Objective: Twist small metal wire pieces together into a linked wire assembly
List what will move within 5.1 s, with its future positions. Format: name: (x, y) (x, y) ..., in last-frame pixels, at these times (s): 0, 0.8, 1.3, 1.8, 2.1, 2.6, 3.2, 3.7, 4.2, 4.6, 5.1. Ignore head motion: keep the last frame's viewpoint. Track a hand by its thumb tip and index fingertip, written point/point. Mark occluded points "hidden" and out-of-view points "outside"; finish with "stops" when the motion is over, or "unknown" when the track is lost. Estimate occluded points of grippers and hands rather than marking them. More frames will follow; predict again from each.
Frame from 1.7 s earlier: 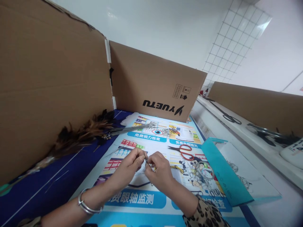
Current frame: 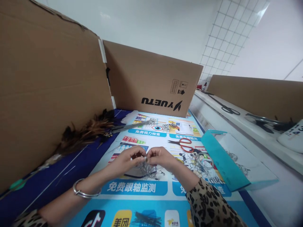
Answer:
tangled bunch of small metal wire pieces: (147, 168) (140, 157) (141, 156) (144, 153) (142, 154) stops
left hand: (145, 157)/(146, 157) (136, 151)/(131, 156) (142, 147)/(138, 153) (142, 146)/(142, 151) (140, 145)/(142, 149) (137, 152)/(140, 150) (143, 159)/(142, 157) (141, 157)/(139, 159) stops
right hand: (147, 163)/(148, 161) (155, 152)/(153, 152) (143, 162)/(146, 157) (145, 161)/(145, 159) (144, 160)/(144, 159) (144, 160)/(144, 160) (144, 160)/(144, 159) (143, 162)/(147, 159) (149, 158)/(150, 154) (151, 156)/(150, 151) (149, 157)/(149, 151)

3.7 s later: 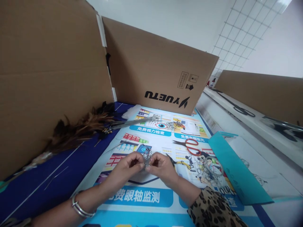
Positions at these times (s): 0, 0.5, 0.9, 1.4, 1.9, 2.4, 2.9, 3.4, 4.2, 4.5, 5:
left hand: (144, 163)/(143, 166) (143, 162)/(142, 163) (143, 164)/(142, 164) (142, 162)/(141, 163) (142, 162)/(140, 163) (141, 160)/(140, 162) (142, 158)/(141, 157) (144, 159)/(143, 155) (142, 157)/(142, 159) (146, 162)/(143, 163) (145, 162)/(143, 159)
right hand: (147, 169)/(151, 165) (153, 162)/(154, 159) (156, 161)/(154, 155) (154, 162)/(153, 155) (151, 165)/(155, 156) (154, 159)/(158, 156) (154, 159)/(155, 159) stops

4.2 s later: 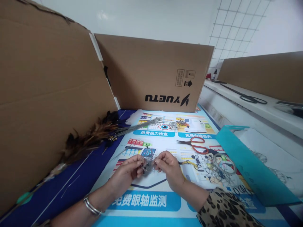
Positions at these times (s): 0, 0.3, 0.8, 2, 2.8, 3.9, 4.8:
left hand: (143, 161)/(144, 163) (147, 166)/(144, 166) (147, 165)/(145, 162) (141, 158)/(145, 158) (140, 156)/(143, 162) (139, 156)/(141, 162) (138, 153)/(138, 159)

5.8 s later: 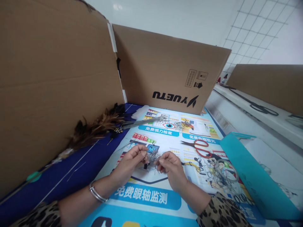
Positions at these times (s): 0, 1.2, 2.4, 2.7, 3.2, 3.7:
left hand: (146, 152)/(148, 151) (149, 160)/(149, 157) (145, 156)/(144, 157) (144, 154)/(143, 156) (142, 149)/(139, 151) (143, 149)/(140, 149)

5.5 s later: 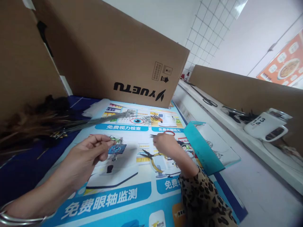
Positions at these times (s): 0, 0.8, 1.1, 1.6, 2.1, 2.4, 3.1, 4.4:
tangled bunch of small metal wire pieces: (115, 149) (119, 155) (121, 155) (120, 153) (119, 156) (119, 156) (120, 159) (126, 163)
thin metal wire piece: (154, 145) (166, 152) (167, 152) hidden hidden hidden hidden hidden
left hand: (114, 142)/(112, 139) (117, 148)/(115, 147) (119, 149)/(116, 146) (118, 148)/(117, 149) (119, 149)/(118, 150) (118, 150)/(119, 149) (119, 152)/(117, 152) (116, 165)/(121, 168)
right hand: (156, 144)/(156, 145) (171, 147)/(169, 148) (168, 147)/(167, 147) (127, 149)/(128, 150) (127, 148)/(126, 149) (127, 150)/(125, 151) (125, 153)/(124, 153) (123, 155)/(119, 155)

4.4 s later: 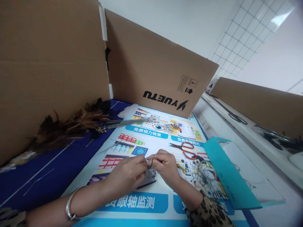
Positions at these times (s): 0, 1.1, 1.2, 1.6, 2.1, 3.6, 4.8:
tangled bunch of small metal wire pieces: (151, 169) (149, 167) (148, 167) (147, 173) (147, 175) (146, 166) (145, 154)
left hand: (142, 169)/(145, 173) (149, 162)/(155, 155) (149, 163)/(155, 155) (143, 165)/(153, 169) (144, 174)/(141, 178) (147, 169)/(149, 162) (143, 160)/(146, 163)
right hand: (150, 160)/(146, 160) (149, 165)/(150, 165) (148, 166)/(149, 166) (147, 173)/(150, 172) (148, 176)/(146, 175) (151, 163)/(151, 163) (176, 145)/(176, 150)

